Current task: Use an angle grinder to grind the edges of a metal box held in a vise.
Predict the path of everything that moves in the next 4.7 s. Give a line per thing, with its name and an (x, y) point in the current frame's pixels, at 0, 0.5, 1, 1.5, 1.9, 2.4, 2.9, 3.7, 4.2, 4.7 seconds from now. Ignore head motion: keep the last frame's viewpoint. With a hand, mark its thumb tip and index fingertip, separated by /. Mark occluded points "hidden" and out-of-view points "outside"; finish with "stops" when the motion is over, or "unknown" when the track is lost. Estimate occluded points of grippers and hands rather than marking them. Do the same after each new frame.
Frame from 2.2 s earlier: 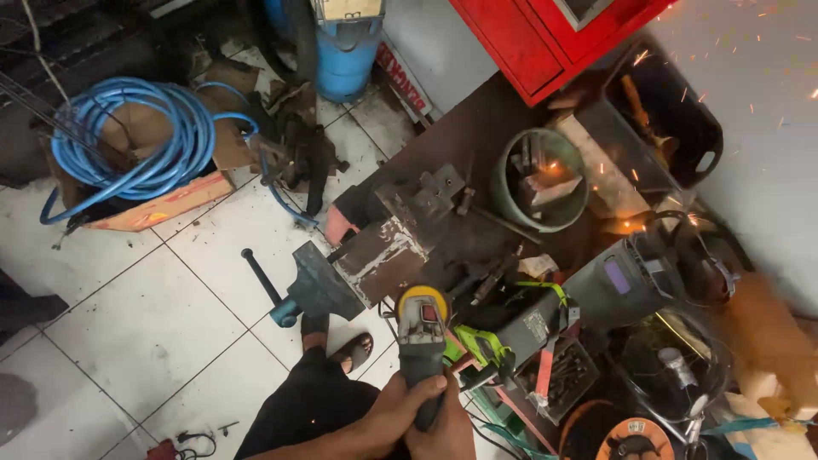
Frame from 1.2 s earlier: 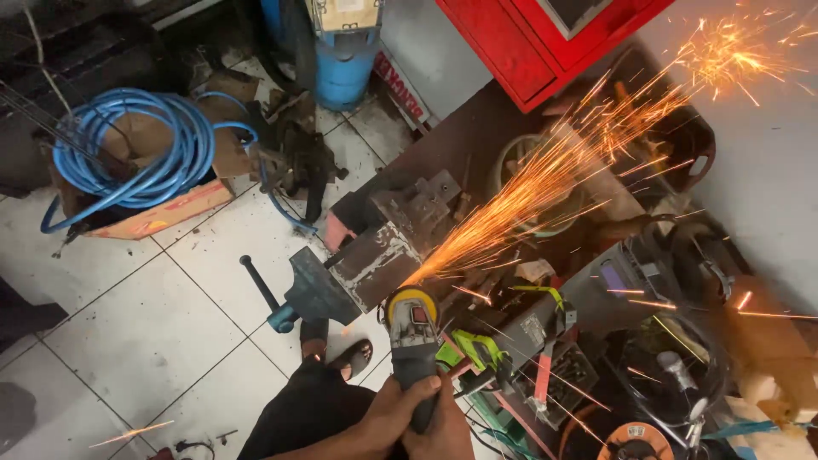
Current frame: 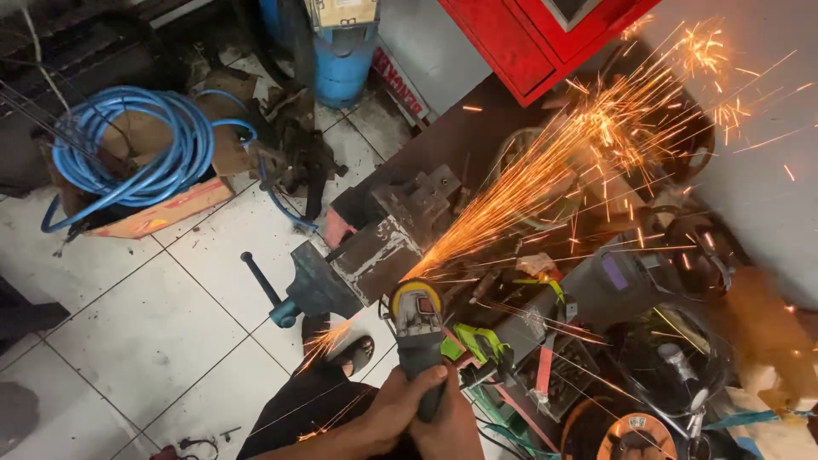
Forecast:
angle grinder with yellow disc: (418, 341) (417, 344) (420, 345) (419, 342) (418, 340) (419, 339) (432, 331) (426, 338) (428, 337) (420, 341)
left hand: (437, 368)/(439, 369) (437, 375)/(440, 374) (440, 371)/(441, 371) (440, 372)/(443, 370) (440, 366)/(443, 366) (438, 363)/(437, 367) (449, 355)/(454, 361) (446, 361)/(450, 362) (449, 363)/(454, 362) (439, 363)/(439, 368)

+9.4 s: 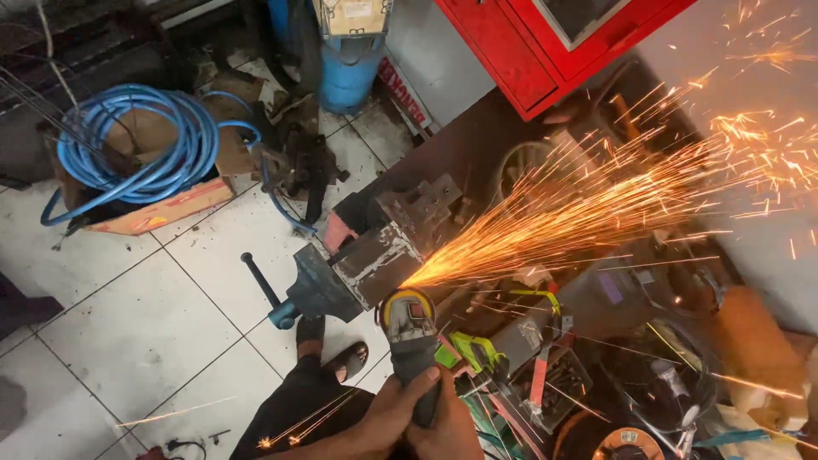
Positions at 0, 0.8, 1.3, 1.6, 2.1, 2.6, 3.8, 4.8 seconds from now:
angle grinder with yellow disc: (413, 346) (433, 329) (430, 337) (424, 336) (419, 339) (430, 335) (436, 331) (425, 353)
left hand: (428, 369)/(431, 377) (452, 351)/(459, 359) (446, 360)/(454, 362) (441, 362)/(452, 364) (435, 362)/(442, 364) (450, 358)/(454, 355) (455, 354)/(456, 346) (455, 383)/(455, 377)
right hand: (404, 416)/(430, 359) (422, 392)/(449, 349) (417, 403)/(443, 360) (414, 404)/(441, 357) (411, 408)/(438, 355) (430, 405)/(447, 350) (439, 399)/(448, 355) (434, 435)/(446, 370)

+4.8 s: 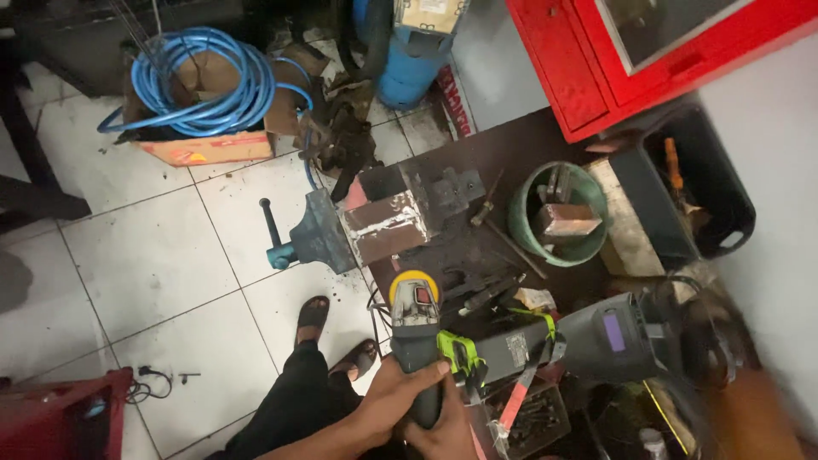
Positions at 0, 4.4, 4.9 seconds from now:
angle grinder with yellow disc: (415, 335) (394, 338) (395, 340)
left hand: (439, 368)/(439, 364) (405, 367)/(416, 357) (407, 370)/(418, 362)

